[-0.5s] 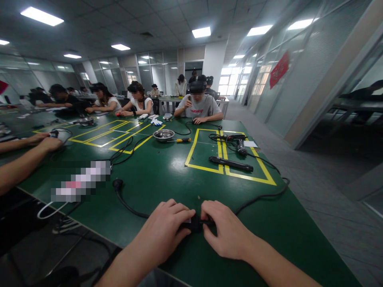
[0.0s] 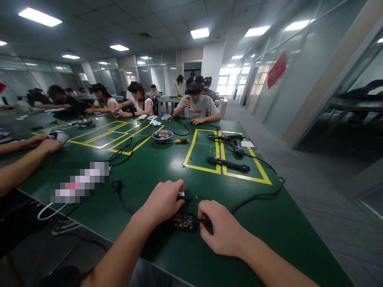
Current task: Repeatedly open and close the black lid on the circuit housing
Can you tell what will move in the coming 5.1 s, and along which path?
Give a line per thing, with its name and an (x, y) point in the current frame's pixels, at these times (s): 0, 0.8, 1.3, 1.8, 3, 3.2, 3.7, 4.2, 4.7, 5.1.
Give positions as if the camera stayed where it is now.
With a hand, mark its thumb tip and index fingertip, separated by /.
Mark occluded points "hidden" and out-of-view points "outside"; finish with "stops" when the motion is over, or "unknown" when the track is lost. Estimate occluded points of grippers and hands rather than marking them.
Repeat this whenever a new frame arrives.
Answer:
black plastic lid with white label: (181, 196) (178, 195) (179, 194) (184, 219) (186, 219) (185, 220) (183, 200) (182, 201) (182, 201) (179, 198)
left hand: (180, 200)/(182, 193) (175, 225)/(180, 215) (174, 210)/(178, 213) (180, 223)/(193, 216) (186, 227)/(193, 213) (184, 227)/(191, 212) (177, 206)/(180, 206) (174, 225)/(178, 216) (168, 217)/(171, 224) (179, 207)/(187, 198)
right hand: (205, 227)/(202, 223) (193, 229)/(188, 215) (201, 222)/(202, 224) (203, 227)/(203, 220) (203, 224)/(203, 220) (202, 225)/(203, 220) (193, 230)/(190, 217) (192, 229)/(190, 218) (200, 220)/(203, 223) (205, 225)/(204, 223)

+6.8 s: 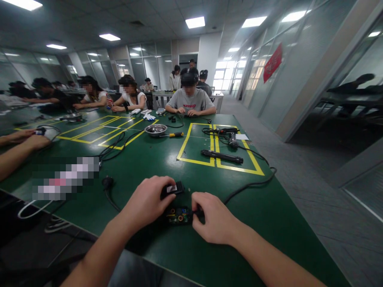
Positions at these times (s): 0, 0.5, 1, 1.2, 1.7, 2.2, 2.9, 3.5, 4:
black plastic lid with white label: (172, 190) (173, 190) (173, 190) (173, 190) (174, 198) (179, 214) (178, 210) (175, 192) (175, 192)
left hand: (172, 197)/(176, 191) (170, 214)/(173, 204) (162, 214)/(165, 215) (160, 211)/(159, 221) (172, 204)/(182, 196) (176, 219)/(190, 213) (174, 215)/(184, 208) (167, 216)/(171, 208) (161, 213)/(164, 216)
right hand: (197, 219)/(197, 214) (187, 224)/(186, 213) (191, 218)/(188, 214) (196, 215)/(195, 218) (197, 219)/(197, 215) (196, 218)/(198, 215) (196, 219)/(197, 215) (187, 224)/(185, 213) (193, 216)/(190, 212)

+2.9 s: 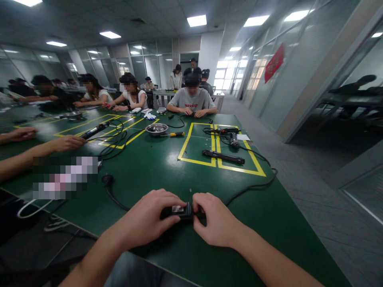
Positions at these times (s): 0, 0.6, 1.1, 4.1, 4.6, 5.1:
black plastic lid with white label: (179, 210) (176, 192) (176, 192) (176, 192) (177, 195) (182, 213)
left hand: (175, 216)/(185, 208) (168, 217)/(172, 209) (161, 214)/(165, 216) (203, 265)/(222, 255) (176, 200)/(186, 193) (179, 220)/(192, 216)
right hand: (197, 219)/(198, 216) (187, 225)/(186, 214) (194, 217)/(191, 213) (197, 218)/(197, 216) stops

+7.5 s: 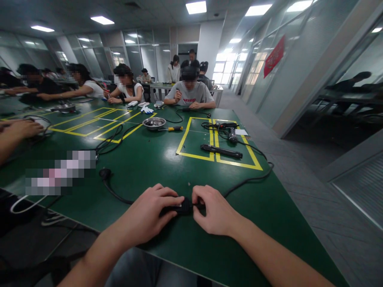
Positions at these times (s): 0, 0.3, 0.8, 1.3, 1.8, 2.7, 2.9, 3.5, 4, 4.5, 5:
black plastic lid with white label: (180, 205) (176, 185) (172, 192) (172, 192) (172, 192) (180, 208) (177, 197) (173, 189) stops
left hand: (175, 211)/(187, 205) (173, 191)/(181, 185) (161, 213)/(169, 199) (159, 208)/(165, 207) (158, 207)/(160, 215) (174, 215)/(185, 208) (173, 204)/(179, 195) (163, 212)/(169, 198) (165, 217)/(170, 205) (156, 207)/(156, 215) (171, 193)/(178, 184)
right hand: (196, 210)/(197, 207) (195, 210)/(195, 208) (183, 217)/(182, 203) (189, 211)/(187, 203) (195, 207)/(198, 210) (192, 203)/(194, 208) (192, 200)/(194, 206) (185, 217)/(186, 206) (184, 216)/(184, 205) (193, 201)/(190, 203) (196, 203)/(195, 206)

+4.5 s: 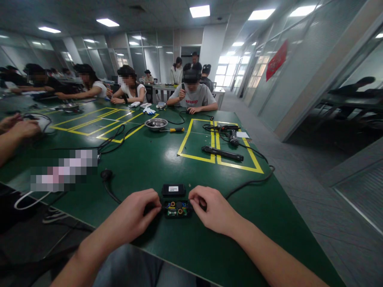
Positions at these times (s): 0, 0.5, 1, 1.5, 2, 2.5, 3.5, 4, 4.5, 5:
black plastic lid with white label: (174, 190) (174, 188) (180, 206) (179, 207) (174, 186) (174, 186) (174, 186) (177, 203) (178, 206) (171, 194)
left hand: (157, 207)/(156, 215) (172, 193)/(179, 184) (176, 212)/(185, 205) (171, 212)/(183, 204) (170, 191)/(174, 183) (167, 213)/(171, 201) (159, 206)/(159, 212) (174, 207)/(184, 198) (172, 211)/(183, 203) (167, 199)/(168, 194)
right hand: (194, 202)/(190, 204) (196, 204)/(195, 207) (194, 203)/(194, 208) (192, 203)/(195, 210) (193, 204)/(195, 209) (186, 217)/(185, 206) (193, 206)/(195, 210) stops

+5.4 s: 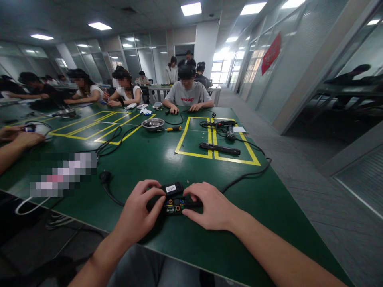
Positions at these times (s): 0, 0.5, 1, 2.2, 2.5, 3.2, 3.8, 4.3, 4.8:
black plastic lid with white label: (171, 190) (172, 190) (172, 190) (175, 206) (174, 187) (172, 187) (173, 188) (178, 204) (171, 186)
left hand: (162, 197)/(166, 199) (162, 212)/(165, 208) (163, 196)/(167, 200) (170, 210)/(181, 207) (169, 190)/(174, 186) (165, 215)/(170, 202) (165, 191)/(173, 190) (171, 209)/(181, 204) (167, 192)/(170, 187)
right hand: (186, 214)/(185, 201) (184, 213)/(183, 201) (191, 202)/(194, 206) (193, 206)/(195, 206) (193, 206)/(194, 205) (185, 214)/(183, 202) (193, 203)/(195, 206) (195, 207)/(196, 205) (193, 207)/(195, 205)

